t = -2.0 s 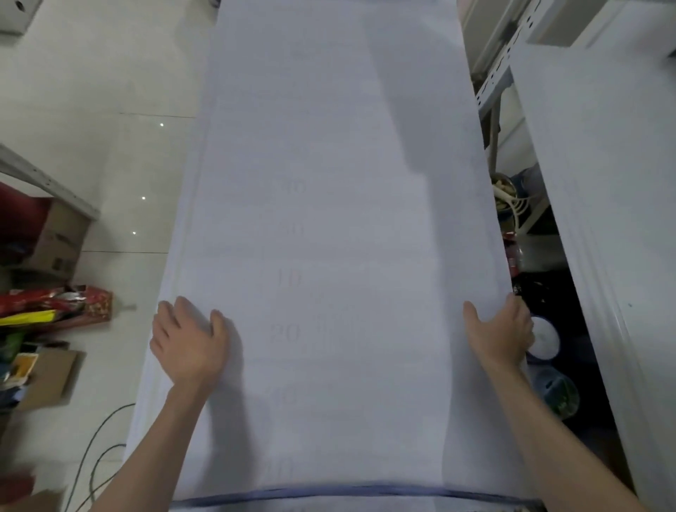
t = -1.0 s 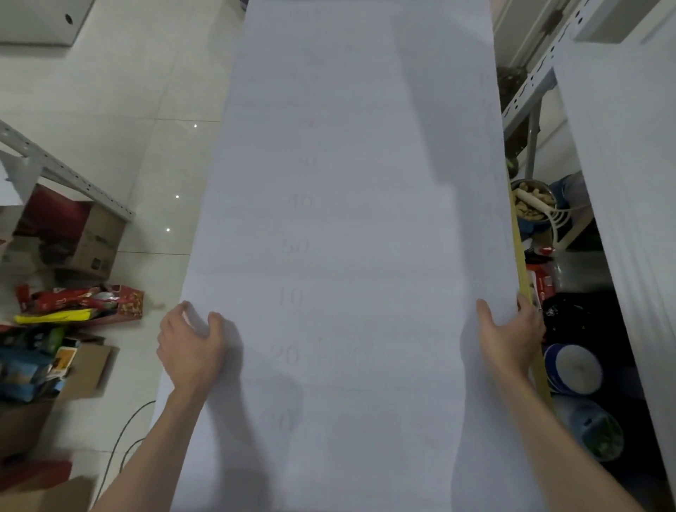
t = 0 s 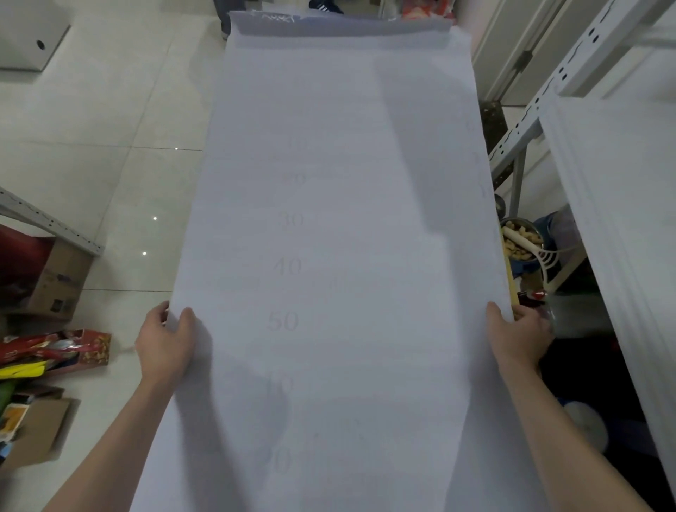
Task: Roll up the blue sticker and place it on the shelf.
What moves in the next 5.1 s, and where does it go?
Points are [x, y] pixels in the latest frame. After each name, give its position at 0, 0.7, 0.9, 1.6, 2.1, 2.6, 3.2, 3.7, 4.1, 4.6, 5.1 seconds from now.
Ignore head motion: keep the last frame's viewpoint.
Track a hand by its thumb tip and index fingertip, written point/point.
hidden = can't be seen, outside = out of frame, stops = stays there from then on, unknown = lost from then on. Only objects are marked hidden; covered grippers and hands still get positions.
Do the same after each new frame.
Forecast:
blue patterned sticker sheet with white backing: [344, 264] [342, 266] [342, 270] [343, 270] [339, 268] [343, 265] [345, 262] [347, 262] [343, 276] [343, 298] [346, 314]
left hand: [186, 310]/[169, 304] [177, 296]/[174, 290] [173, 301]/[172, 296] [177, 288]/[166, 284] [170, 290]/[170, 290] [180, 287]/[177, 282] [181, 318]/[188, 309] [177, 319]/[185, 328] [175, 358]/[182, 373] [165, 411]/[144, 400] [148, 488]/[128, 481]
right hand: [491, 303]/[500, 313] [495, 290]/[497, 304] [493, 291]/[496, 304] [496, 286]/[506, 282] [505, 288]/[504, 278] [504, 286]/[503, 287] [505, 301]/[510, 300] [511, 311]/[512, 309] [509, 339]/[516, 340] [519, 391]/[531, 387] [540, 458]/[548, 456]

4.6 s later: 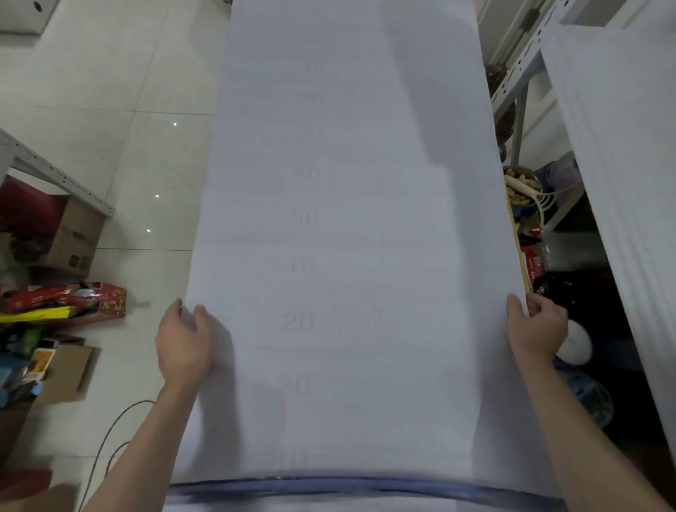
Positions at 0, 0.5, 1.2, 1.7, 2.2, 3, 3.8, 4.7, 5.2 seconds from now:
blue patterned sticker sheet with white backing: [354, 211] [356, 218] [368, 259] [367, 266] [371, 281] [370, 328] [371, 412] [372, 399] [371, 393]
left hand: [196, 307]/[175, 303] [186, 365]/[166, 366] [188, 451]/[157, 443] [184, 494]/[176, 498] [314, 495]/[303, 489] [310, 435]/[316, 436] [320, 406]/[315, 395] [322, 412]/[311, 376] [313, 401]/[309, 375]
right hand: [512, 296]/[523, 296] [529, 352]/[536, 353] [535, 416]/[553, 406] [539, 455]/[569, 440] [438, 495]/[433, 475] [433, 427]/[419, 430] [415, 402]/[420, 390] [420, 413]/[431, 371] [421, 414]/[432, 369]

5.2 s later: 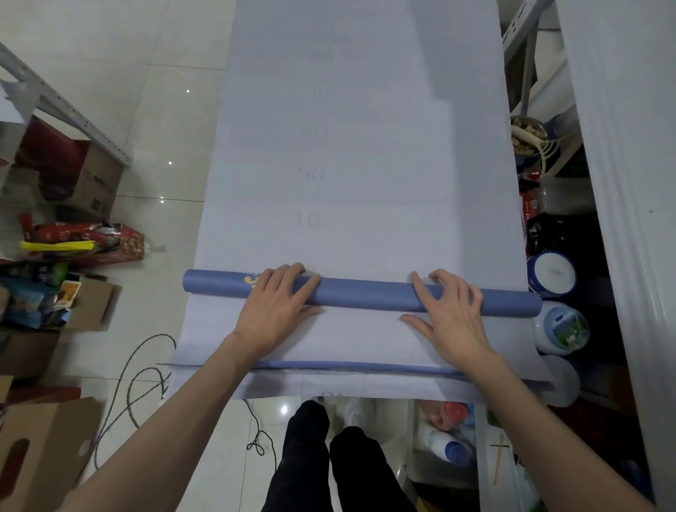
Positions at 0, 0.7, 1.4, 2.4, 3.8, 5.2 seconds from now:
right hand: [407, 313]/[420, 280] [419, 295]/[429, 283] [421, 294]/[434, 275] [424, 288]/[436, 276] [425, 293]/[445, 271] [416, 302]/[431, 280]

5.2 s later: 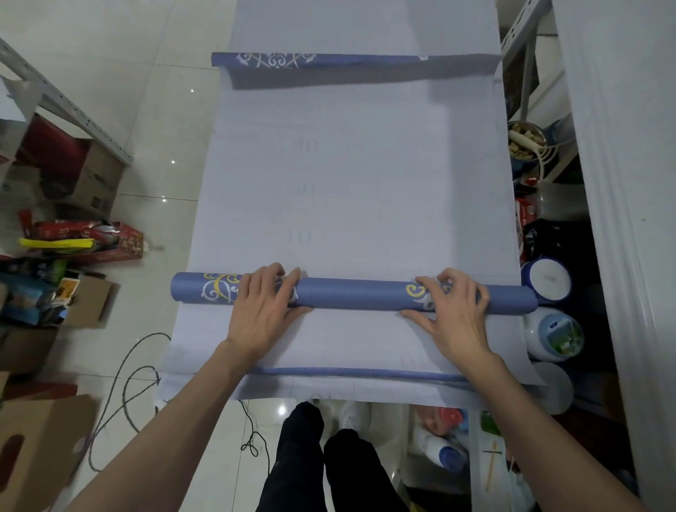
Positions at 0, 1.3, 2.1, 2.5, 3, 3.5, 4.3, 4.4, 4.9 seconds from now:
blue patterned sticker sheet with white backing: [355, 293] [352, 306] [348, 308] [346, 307] [345, 305] [342, 301] [337, 297] [337, 294] [339, 277]
left hand: [306, 298]/[289, 272] [296, 301]/[280, 286] [294, 312]/[278, 286] [294, 312]/[275, 286] [293, 306]/[276, 281] [294, 299]/[273, 280] [284, 296]/[265, 279] [279, 291]/[266, 268] [253, 287]/[260, 269]
right hand: [408, 307]/[424, 285] [414, 306]/[428, 289] [404, 314]/[418, 295] [397, 322]/[418, 297] [399, 315]/[418, 290] [399, 305]/[419, 292] [403, 303]/[424, 286] [408, 297]/[423, 274] [421, 295]/[422, 272]

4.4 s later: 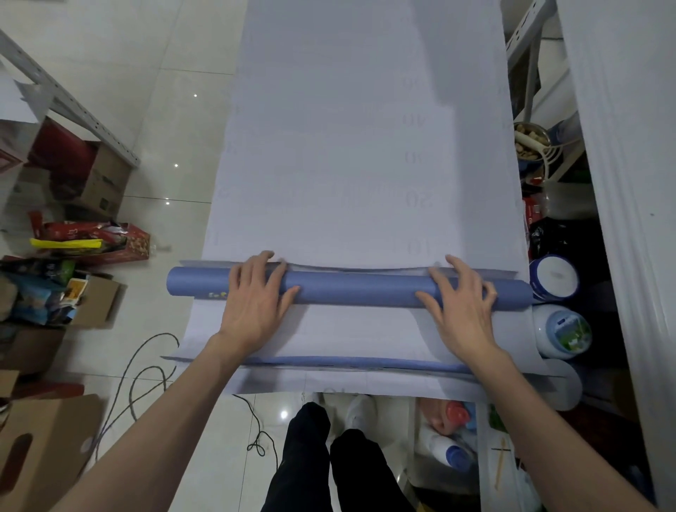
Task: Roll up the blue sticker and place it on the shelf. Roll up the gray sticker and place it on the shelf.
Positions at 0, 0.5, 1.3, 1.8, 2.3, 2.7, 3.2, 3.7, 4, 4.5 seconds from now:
blue patterned sticker sheet with white backing: [351, 288] [352, 272] [484, 251] outside outside outside outside hidden hidden hidden
blue patterned sticker sheet with white backing: [368, 158] [368, 158] [368, 158] [368, 158] [368, 158] [368, 158] [368, 158] [368, 158] [379, 165] [381, 317]
left hand: [292, 287]/[278, 265] [266, 283]/[273, 265] [357, 203]/[377, 185] [648, 300]/outside outside outside outside [371, 305]/[365, 303] [318, 347]/[313, 348] [319, 333]/[318, 305]
right hand: [420, 292]/[433, 271] [431, 291]/[432, 268] [567, 350]/[583, 318] outside outside outside outside [449, 348]/[445, 341] [411, 356]/[414, 363] [422, 306]/[415, 306]

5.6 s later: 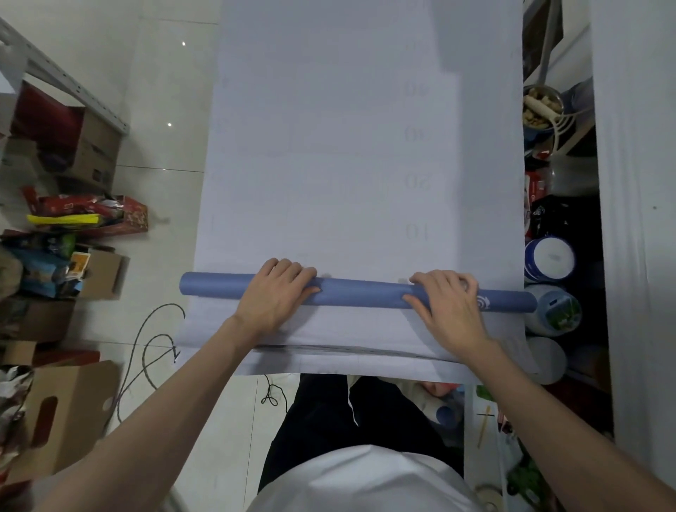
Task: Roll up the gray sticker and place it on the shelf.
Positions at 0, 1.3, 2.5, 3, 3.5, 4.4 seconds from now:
blue patterned sticker sheet with white backing: [359, 292] [362, 261] [360, 253] [360, 253] [361, 252] [360, 247]
left hand: [313, 278]/[305, 274] [304, 258]/[306, 243] [312, 259]/[302, 239] [311, 254]/[302, 240] [310, 250]/[301, 236] [312, 252]/[297, 226]
right hand: [410, 293]/[418, 280] [425, 263]/[426, 251] [416, 261]/[427, 242] [421, 255]/[431, 243] [420, 254]/[429, 241] [419, 261]/[432, 235]

